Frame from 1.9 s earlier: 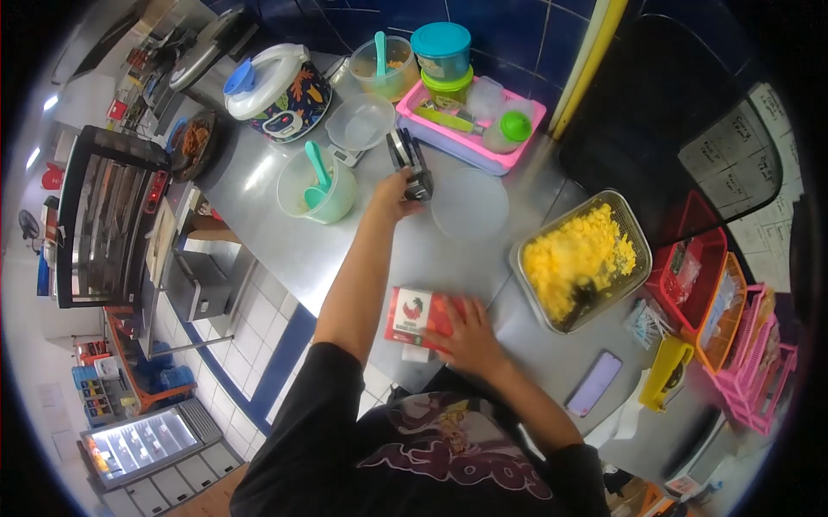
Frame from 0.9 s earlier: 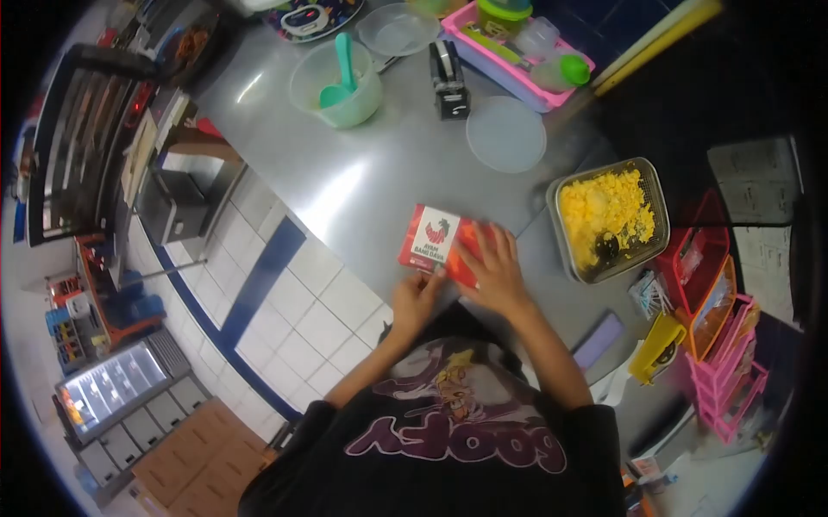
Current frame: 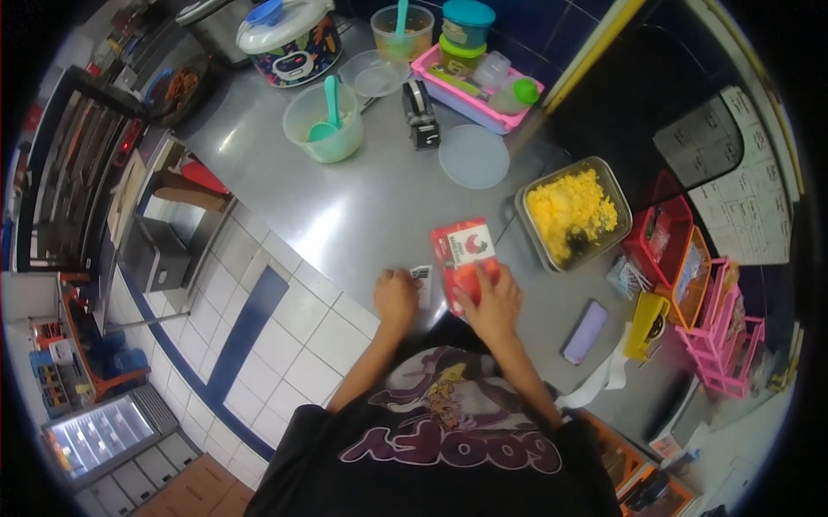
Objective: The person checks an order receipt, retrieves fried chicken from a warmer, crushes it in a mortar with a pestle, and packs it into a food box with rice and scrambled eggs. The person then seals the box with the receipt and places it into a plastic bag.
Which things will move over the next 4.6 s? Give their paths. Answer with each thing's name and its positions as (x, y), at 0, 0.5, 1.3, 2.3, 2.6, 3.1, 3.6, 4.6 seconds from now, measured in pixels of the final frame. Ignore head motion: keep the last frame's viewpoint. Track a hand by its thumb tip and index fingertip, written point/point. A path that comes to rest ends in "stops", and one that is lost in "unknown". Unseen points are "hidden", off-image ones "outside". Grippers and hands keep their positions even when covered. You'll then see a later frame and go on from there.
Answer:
white order receipt: (420, 286) (468, 271) (476, 255) (482, 254) (480, 259) (481, 254) (483, 253) (479, 263)
left hand: (418, 282)/(404, 277) (465, 266)/(447, 247) (417, 137)/(403, 138) (461, 194)/(460, 199) (468, 231)/(448, 236) (427, 117)/(417, 126) (418, 147)/(411, 150) (475, 263)/(465, 232)
right hand: (461, 292)/(482, 263) (471, 263)/(476, 246) (478, 274)/(477, 238) (480, 274)/(483, 228) (479, 275)/(484, 225) (479, 275)/(484, 225) (481, 275)/(479, 252) (474, 304)/(480, 265)

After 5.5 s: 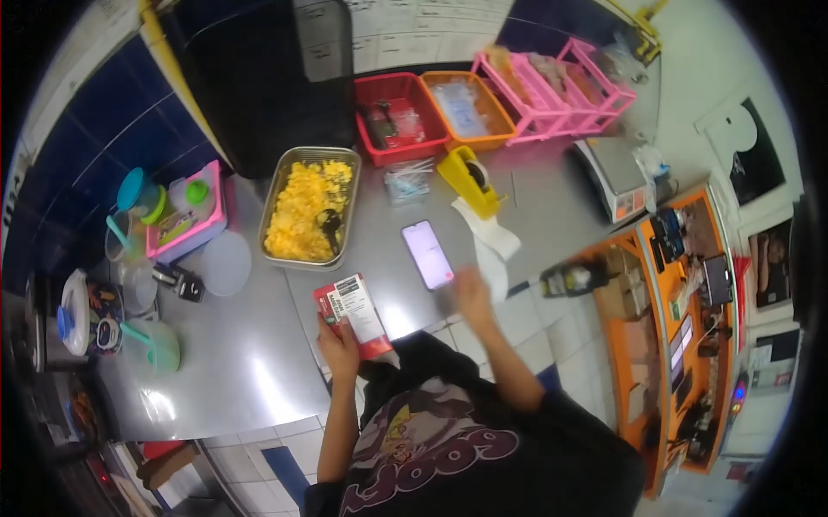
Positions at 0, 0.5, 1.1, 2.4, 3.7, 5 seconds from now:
red cardboard food box: (353, 318) (374, 295) (372, 298) (371, 297) (374, 308) (546, 215)
white order receipt: (358, 308) (380, 286) (379, 288) (378, 288) (380, 301) (555, 206)
thin pen: (514, 187) (519, 187) (381, 335) (385, 312) hidden hidden
left hand: (345, 319)/(324, 311) (331, 327)/(319, 324) (376, 324)/(374, 325) (374, 313)/(370, 309) (378, 323)/(371, 313) (549, 289)/(544, 295)
right hand: (460, 274)/(457, 280) (521, 202)/(526, 202) (408, 314)/(400, 295) (403, 323)/(391, 290) (396, 319)/(395, 287) (592, 252)/(589, 248)

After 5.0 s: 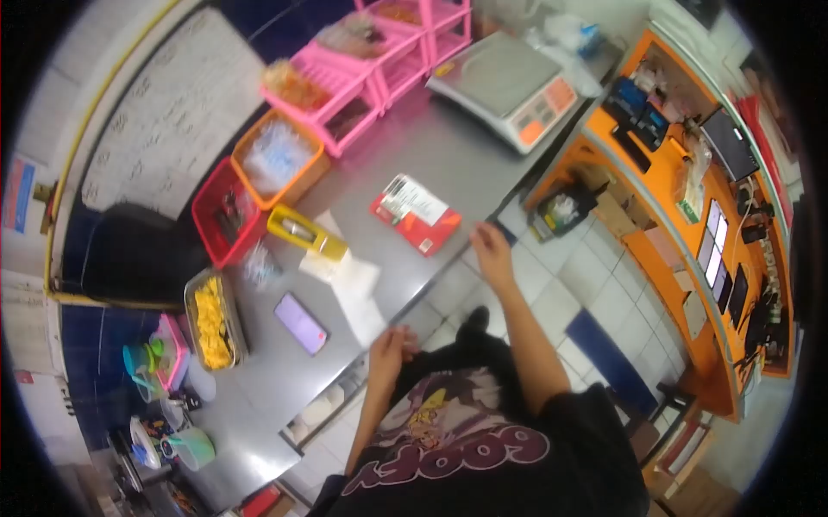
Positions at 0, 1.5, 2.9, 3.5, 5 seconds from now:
clear plastic carrier bag: hidden (556, 69) (572, 51) (599, 36) (681, 165)
left hand: (399, 328)/(409, 328) (571, 152)/(558, 168) (581, 59)/(575, 45) (601, 51)/(594, 37) (670, 153)/(673, 164)
right hand: (474, 233)/(475, 225) (552, 72)/(549, 71) (585, 45)/(584, 49) (602, 28)/(600, 34) (676, 175)/(674, 169)

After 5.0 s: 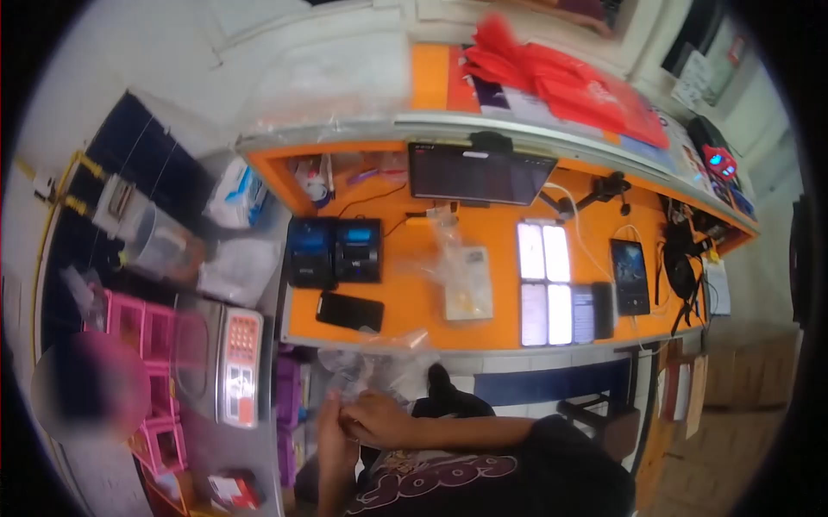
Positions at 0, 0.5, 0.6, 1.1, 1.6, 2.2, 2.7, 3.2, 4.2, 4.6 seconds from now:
clear plastic carrier bag: (369, 368) (409, 439) (403, 447) (347, 511) outside outside outside outside outside outside
left hand: (328, 395)/(348, 391) (383, 494)/(386, 466) outside/(373, 497) outside outside outside outside outside outside outside
right hand: (348, 422)/(343, 412) (357, 436)/(341, 408) (352, 447)/(330, 409) (371, 505)/(381, 499) outside outside outside (289, 512)/(281, 506) outside outside

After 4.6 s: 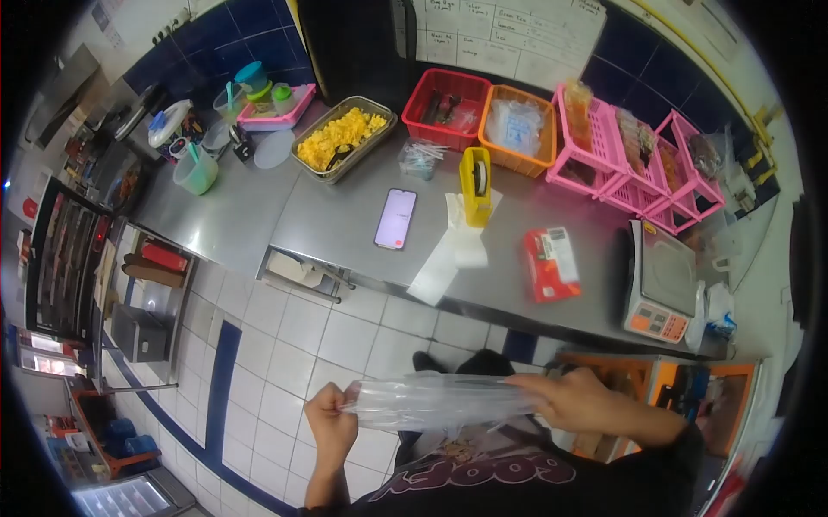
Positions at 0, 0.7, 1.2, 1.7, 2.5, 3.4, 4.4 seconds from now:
red cardboard food box: (551, 264) (551, 264) (501, 338) (477, 291) (544, 254) stops
clear plastic carrier bag: (440, 402) (408, 363) (412, 350) (465, 301) (535, 245) stops
left hand: (353, 401)/(345, 407) (353, 384)/(342, 363) (378, 359)/(367, 345) (405, 388)/(404, 363) (478, 249)/(473, 230) (401, 390)/(400, 394) (495, 128)/(490, 127)
right hand: (536, 411)/(509, 386) (508, 285)/(510, 263) (486, 332)/(470, 289) (485, 273)/(468, 263) (619, 216)/(613, 215) (497, 123)/(495, 119) (499, 121)/(500, 119)

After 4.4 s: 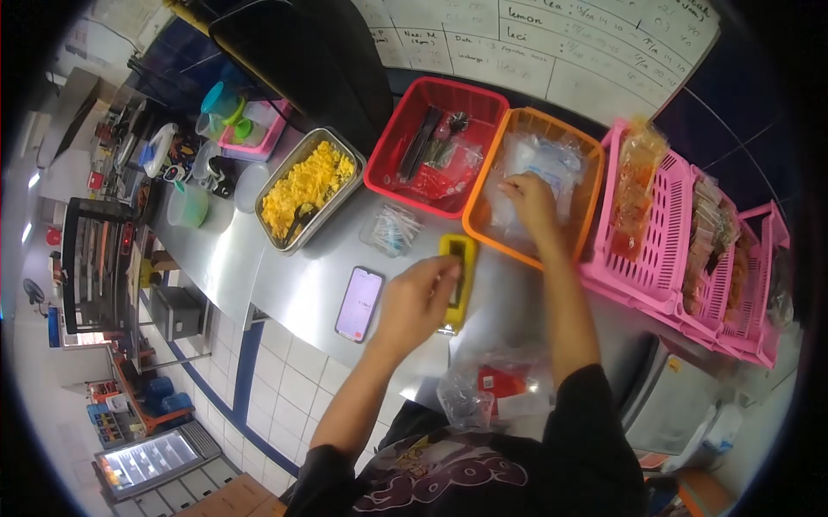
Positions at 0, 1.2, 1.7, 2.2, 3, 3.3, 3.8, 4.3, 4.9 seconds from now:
thin clear plastic glove: hidden (531, 189) (528, 163) (526, 188) (534, 213) (550, 204) (494, 374) (480, 439) (558, 429)
left hand: (451, 271)/(450, 258) (518, 200)/(519, 185) (530, 200)/(533, 191) (502, 207)/(496, 187) (510, 213)/(510, 210) (504, 221)/(499, 217) (486, 359)/(491, 340) (413, 455)/(410, 457) (574, 405)/(582, 393)
right hand: (504, 188)/(507, 181) (528, 199)/(541, 183) (551, 185)/(562, 177) (550, 200)/(567, 188) (559, 210)/(560, 215) (590, 223)/(600, 216) (511, 376)/(518, 352) (550, 433)/(571, 421) (556, 491)/(575, 468)

